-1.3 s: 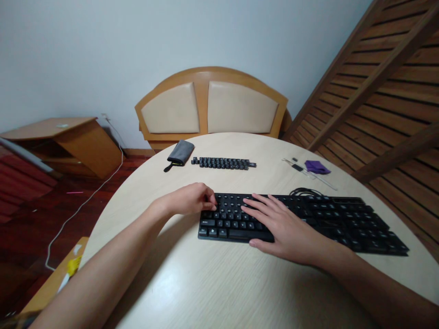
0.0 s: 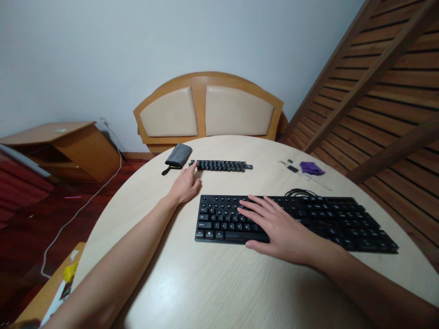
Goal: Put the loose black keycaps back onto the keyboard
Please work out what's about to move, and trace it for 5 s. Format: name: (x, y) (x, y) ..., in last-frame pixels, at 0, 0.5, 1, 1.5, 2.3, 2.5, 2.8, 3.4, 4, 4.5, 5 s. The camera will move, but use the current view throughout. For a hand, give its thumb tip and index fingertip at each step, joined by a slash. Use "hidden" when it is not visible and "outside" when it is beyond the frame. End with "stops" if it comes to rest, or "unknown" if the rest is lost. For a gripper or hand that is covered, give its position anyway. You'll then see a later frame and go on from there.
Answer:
black keyboard: (292, 222) (292, 222) (292, 222) (292, 222) (303, 233) stops
black keycap: (199, 168) (199, 168) (197, 173) (207, 182) (237, 221) (236, 223) (225, 215) (225, 224) stops
left hand: (200, 180)/(198, 163) (200, 181)/(198, 163) (196, 178)/(200, 171) (205, 183)/(207, 182) (240, 220)/(241, 211) (235, 226)/(237, 209) (225, 241)/(228, 210) stops
right hand: (248, 243)/(237, 212) (247, 243)/(237, 212) (247, 243)/(237, 212) (247, 242)/(238, 212) (244, 225)/(240, 219) (239, 225)/(237, 221) (228, 216)/(226, 214) (230, 226)/(225, 222) stops

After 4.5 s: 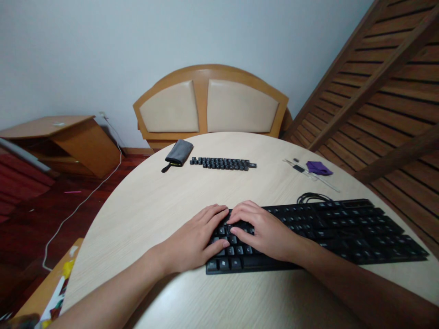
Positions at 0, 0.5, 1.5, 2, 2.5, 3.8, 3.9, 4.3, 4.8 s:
black keycap: (205, 165) (205, 165) (205, 165) (205, 165) (205, 165) (205, 165) (205, 165) (205, 166) (218, 194)
left hand: (228, 243)/(233, 215) (228, 243)/(232, 215) (225, 231)/(226, 232) (225, 232)/(227, 233) (225, 232)/(225, 232) (205, 178)/(206, 170) (203, 174)/(204, 165) (204, 169)/(205, 164) (216, 195)/(218, 191)
right hand: (233, 229)/(229, 226) (232, 231)/(229, 226) (233, 232)/(230, 231) (233, 231)/(231, 232) (233, 232)/(229, 231) (233, 228)/(229, 226) (233, 229)/(229, 227) (234, 228)/(229, 228) (238, 216)/(233, 217)

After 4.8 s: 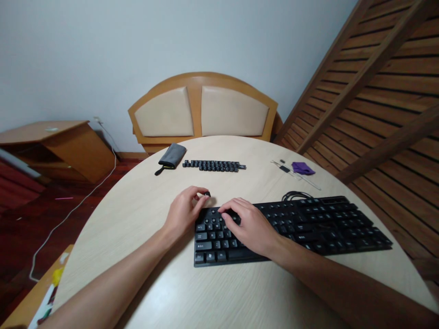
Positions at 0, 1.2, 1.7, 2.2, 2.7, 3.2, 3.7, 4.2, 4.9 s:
black keyboard: (291, 230) (291, 230) (291, 230) (291, 230) (291, 230) (291, 230) (291, 230) (291, 230) (279, 227)
black keycap: (207, 194) (224, 219) (222, 217) (223, 221) (224, 223) (225, 225) (225, 226) (225, 226) (205, 223)
left hand: (206, 195)/(208, 192) (220, 221)/(223, 219) (217, 217)/(222, 218) (220, 226)/(223, 220) (220, 227)/(223, 223) (221, 228)/(224, 229) (223, 228)/(223, 232) (223, 227)/(223, 231) (203, 192)/(204, 192)
right hand: (225, 213)/(220, 215) (228, 222)/(226, 219) (227, 221)/(226, 222) (228, 225)/(226, 223) (228, 225)/(229, 225) (228, 226)/(227, 225) (228, 226)/(227, 225) (228, 227)/(227, 225) (235, 258)/(222, 208)

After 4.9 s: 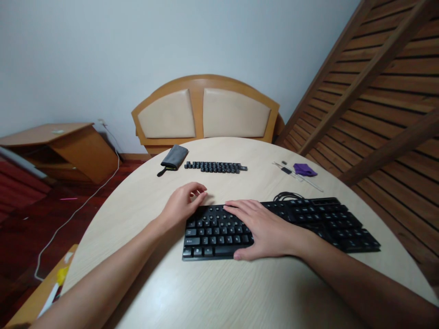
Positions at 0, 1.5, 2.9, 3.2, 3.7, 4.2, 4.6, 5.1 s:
black keyboard: (281, 228) (281, 230) (285, 235) stops
black keycap: (203, 170) (216, 212) (230, 217) (228, 222) (224, 224) stops
left hand: (205, 193)/(206, 193) (216, 214)/(220, 210) (225, 236)/(225, 217) (226, 238)/(226, 221) (221, 229)/(225, 224) (222, 228)/(225, 225) (222, 229)/(224, 228) (222, 230)/(223, 229)
right hand: (237, 259)/(224, 209) (235, 257)/(225, 211) (233, 221)/(229, 216) (233, 227)/(229, 222) (228, 229)/(226, 225) stops

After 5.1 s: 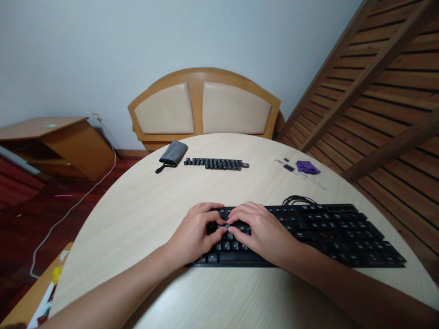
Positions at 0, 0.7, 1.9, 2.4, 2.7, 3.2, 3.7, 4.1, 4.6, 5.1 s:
black keyboard: (291, 235) (291, 235) (285, 235) stops
black keycap: (227, 226) (227, 226) (214, 227) (211, 225) stops
black keycap: (207, 167) (207, 167) (207, 167) (207, 167) (208, 166) (206, 179) (220, 209) (222, 211) (227, 220) (228, 224)
left hand: (224, 229)/(225, 228) (223, 229)/(225, 227) (213, 228)/(213, 228) (207, 183)/(207, 178) (204, 172)/(208, 163) (205, 181)/(205, 180) (219, 212)/(221, 209) (219, 214)/(223, 209) (225, 224)/(228, 220) (225, 229)/(228, 225)
right hand: (230, 228)/(229, 226) (231, 228)/(229, 227) (246, 272)/(228, 208) (240, 266)/(226, 205) (240, 267)/(225, 206) (241, 267)/(226, 206) (241, 267)/(226, 205) (242, 269)/(226, 207) stops

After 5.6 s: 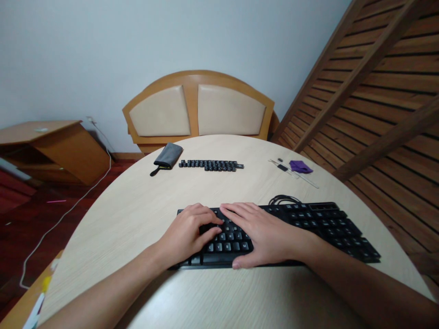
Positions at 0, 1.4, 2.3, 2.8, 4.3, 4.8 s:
black keycap: (222, 226) (220, 227) (219, 226) (210, 227) hidden hidden
black keycap: (206, 168) (206, 168) (206, 168) (206, 168) (224, 217) (226, 219)
left hand: (219, 229)/(224, 227) (217, 229)/(220, 227) (219, 228)/(220, 229) (209, 187)/(209, 182) (220, 220)/(221, 216) (226, 241)/(224, 209)
right hand: (234, 270)/(219, 209) (236, 269)/(222, 229) (235, 268)/(223, 231) (232, 267)/(222, 228) (229, 223)/(225, 214) (230, 223)/(225, 217)

